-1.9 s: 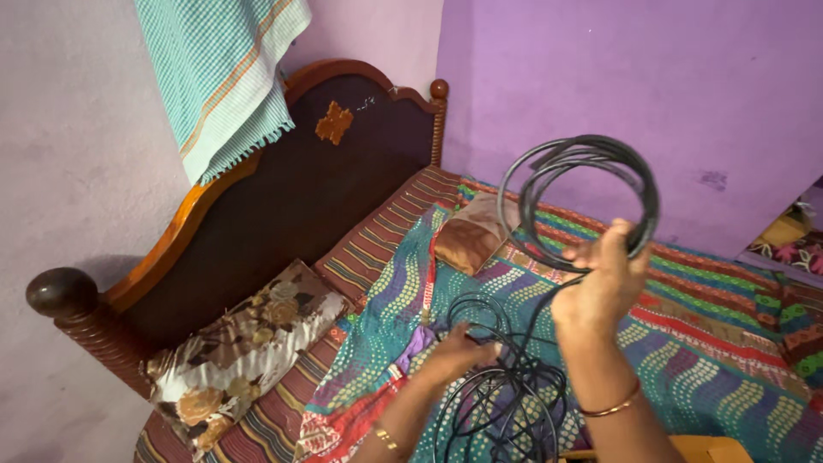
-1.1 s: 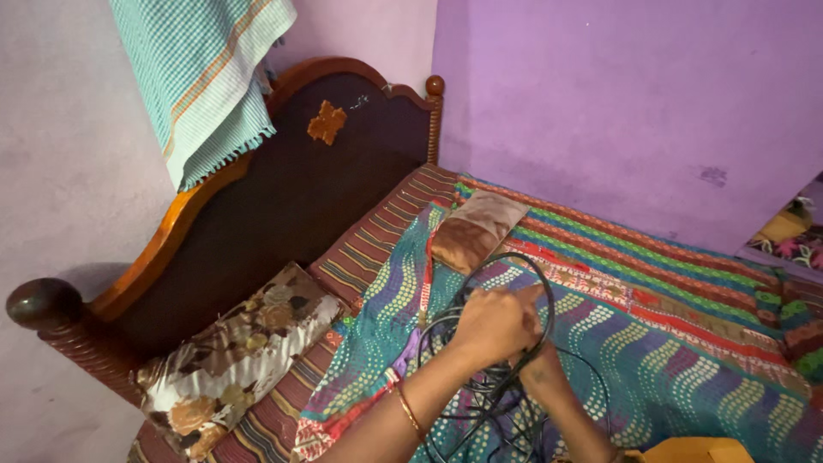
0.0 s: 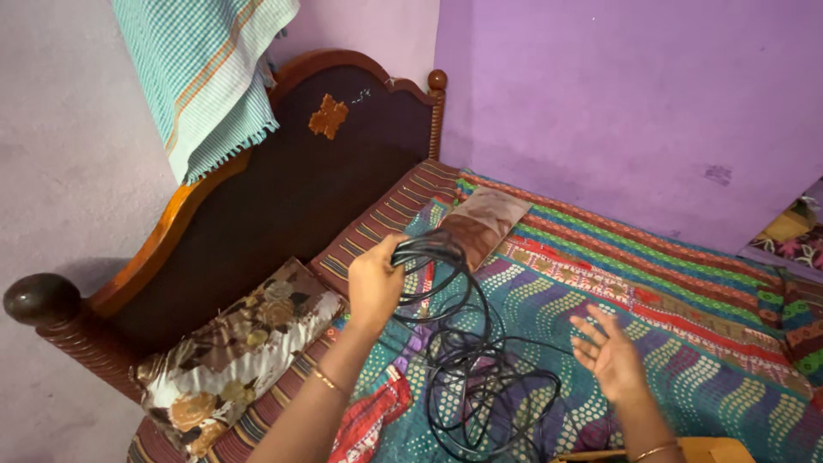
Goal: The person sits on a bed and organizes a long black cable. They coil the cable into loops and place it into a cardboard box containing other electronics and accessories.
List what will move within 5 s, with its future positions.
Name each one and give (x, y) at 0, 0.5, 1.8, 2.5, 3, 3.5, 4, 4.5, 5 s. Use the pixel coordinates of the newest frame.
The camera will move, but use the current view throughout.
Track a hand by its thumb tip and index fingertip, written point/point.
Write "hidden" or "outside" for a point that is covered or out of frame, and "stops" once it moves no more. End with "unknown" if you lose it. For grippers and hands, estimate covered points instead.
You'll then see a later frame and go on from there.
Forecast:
long black cable: (457, 315) (460, 295) (451, 343) (456, 319) (440, 323) (439, 338) (448, 340) (479, 346) (495, 344)
left hand: (398, 260)/(405, 237) (417, 241)/(416, 222) (387, 317)/(390, 292) (402, 270)/(405, 254) (373, 285)/(374, 268) (364, 340)/(366, 320) (369, 324)/(369, 308) (419, 324)/(428, 293) (502, 397)/(513, 376)
right hand: (611, 320)/(588, 309) (451, 391)/(446, 391) (482, 394)/(467, 357) (474, 379)/(461, 376) (476, 383)/(478, 377) (585, 274)/(576, 268) (563, 300)/(554, 303) (547, 312)/(537, 315) (559, 308)/(560, 302)

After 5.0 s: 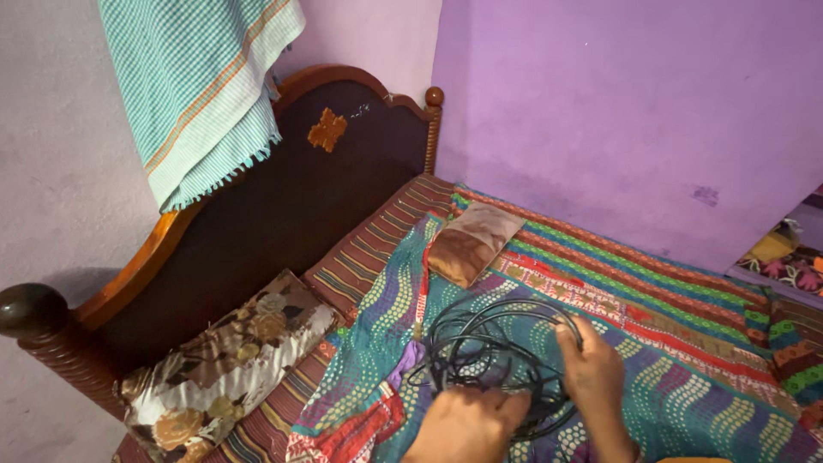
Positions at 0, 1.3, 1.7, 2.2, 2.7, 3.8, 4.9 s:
long black cable: (495, 363) (451, 357) (455, 358) (492, 343) (615, 251) (464, 354) (451, 382)
left hand: (502, 417)/(513, 396) (424, 346)/(423, 314) (428, 337)/(426, 305) (429, 347)/(439, 291) (413, 369)/(406, 371) (417, 310)/(409, 251) (395, 333)/(403, 320)
right hand: (559, 327)/(560, 320) (488, 387)/(503, 343) (526, 381)/(548, 323) (563, 275)/(555, 275) (694, 222)/(679, 224) (495, 307)/(498, 283) (515, 400)/(503, 399)

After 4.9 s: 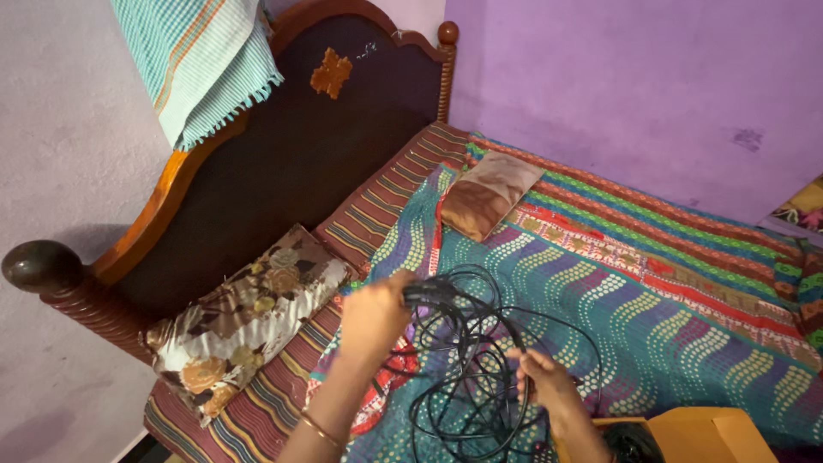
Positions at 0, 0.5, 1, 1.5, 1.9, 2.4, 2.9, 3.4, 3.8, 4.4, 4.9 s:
long black cable: (460, 341) (486, 337) (480, 338) (634, 282) (519, 292) (464, 324) (442, 321) (452, 337) (445, 324) (488, 295) (472, 284)
left hand: (402, 294)/(411, 280) (453, 319)/(455, 305) (482, 338)/(481, 319) (343, 294)/(343, 272) (492, 329)/(469, 200) (439, 265)/(449, 247) (366, 277)/(376, 253) (383, 314)/(402, 294) (365, 297)/(381, 280) (448, 233)/(454, 219) (425, 225)/(428, 212)
right hand: (525, 358)/(513, 356) (433, 373)/(442, 337) (504, 325)/(508, 310) (718, 247)/(701, 266) (567, 253)/(563, 272) (553, 291)/(553, 268) (525, 359)/(512, 362) (566, 328)/(550, 321) (580, 335)/(563, 326) (421, 387)/(429, 363) (499, 322)/(500, 310)

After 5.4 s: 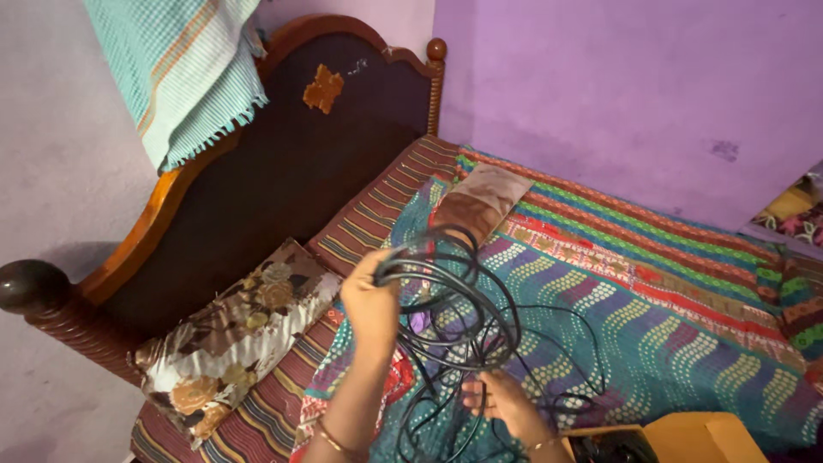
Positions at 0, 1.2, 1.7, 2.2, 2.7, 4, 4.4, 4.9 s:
long black cable: (453, 315) (543, 317) (468, 344) (476, 331) (410, 277) (419, 294) (417, 304) (442, 314)
left hand: (399, 273)/(400, 255) (526, 452)/(524, 451) (588, 412)/(567, 400) (455, 293)/(461, 283) (336, 239)/(333, 230) (395, 277)/(411, 258) (394, 274)/(398, 262) (401, 286)/(407, 275)
right hand: (485, 365)/(476, 371) (607, 272)/(615, 267) (500, 322)/(517, 314) (477, 316)/(481, 280) (563, 357)/(563, 345) (420, 305)/(476, 246) (435, 322)/(452, 294) (427, 376)/(509, 312)

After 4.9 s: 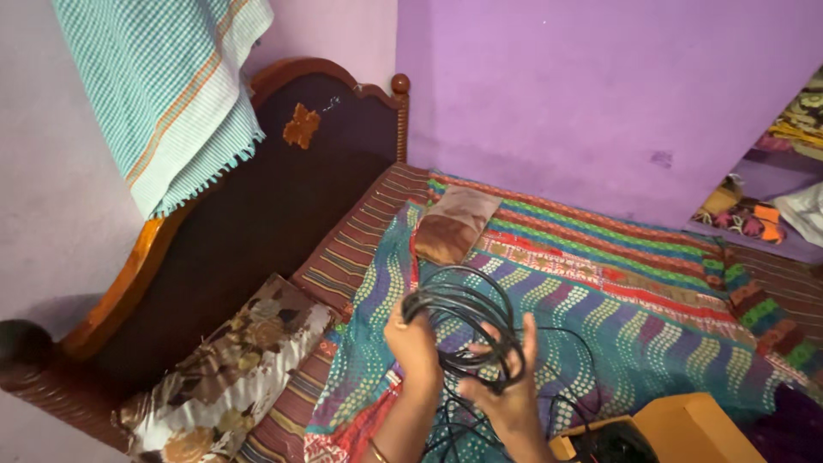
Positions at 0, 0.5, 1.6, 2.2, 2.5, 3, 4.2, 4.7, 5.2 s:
long black cable: (465, 328) (467, 363) (462, 363) (466, 361) (484, 357) (482, 359) (420, 286) (464, 293) (481, 322)
left hand: (419, 306)/(425, 295) (426, 366)/(378, 280) (429, 338)/(419, 307) (427, 346)/(415, 318) (451, 356)/(432, 327) (468, 370)/(465, 294) (366, 284)/(364, 273) (428, 303)/(428, 300) (450, 366)/(430, 248)
right hand: (465, 388)/(527, 318) (491, 354)/(497, 332) (537, 324)/(529, 285) (505, 399)/(495, 336) (513, 344)/(513, 348) (491, 346)/(492, 326) (485, 349)/(480, 334) (486, 351)/(479, 310) (514, 322)/(518, 291)

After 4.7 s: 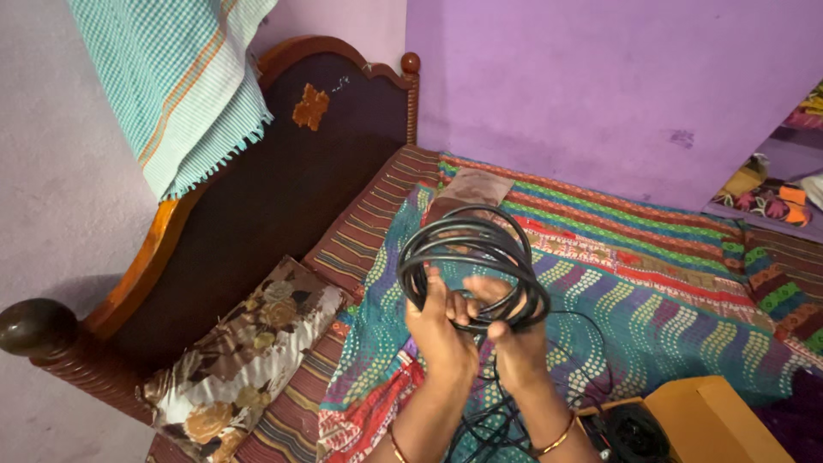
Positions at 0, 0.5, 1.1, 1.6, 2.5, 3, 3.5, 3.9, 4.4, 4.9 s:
long black cable: (471, 270) (488, 300) (471, 363) (463, 359) (485, 264) (498, 324) (482, 314) (481, 288) (493, 297) (481, 381)
left hand: (435, 280)/(434, 277) (456, 341)/(437, 224) (490, 360)/(487, 272) (491, 336)/(478, 316) (444, 286)/(449, 279) (442, 329)/(413, 250) (458, 287)/(455, 273) (433, 267)/(431, 265) (458, 313)/(458, 306) (481, 378)/(485, 252)
right hand: (492, 327)/(485, 287) (520, 299)/(525, 269) (473, 324)/(488, 284) (488, 345)/(504, 279) (549, 295)/(526, 246) (517, 300)/(521, 291) (515, 322)/(503, 264) (511, 382)/(513, 286) (525, 307)/(521, 287) (480, 337)/(491, 310)

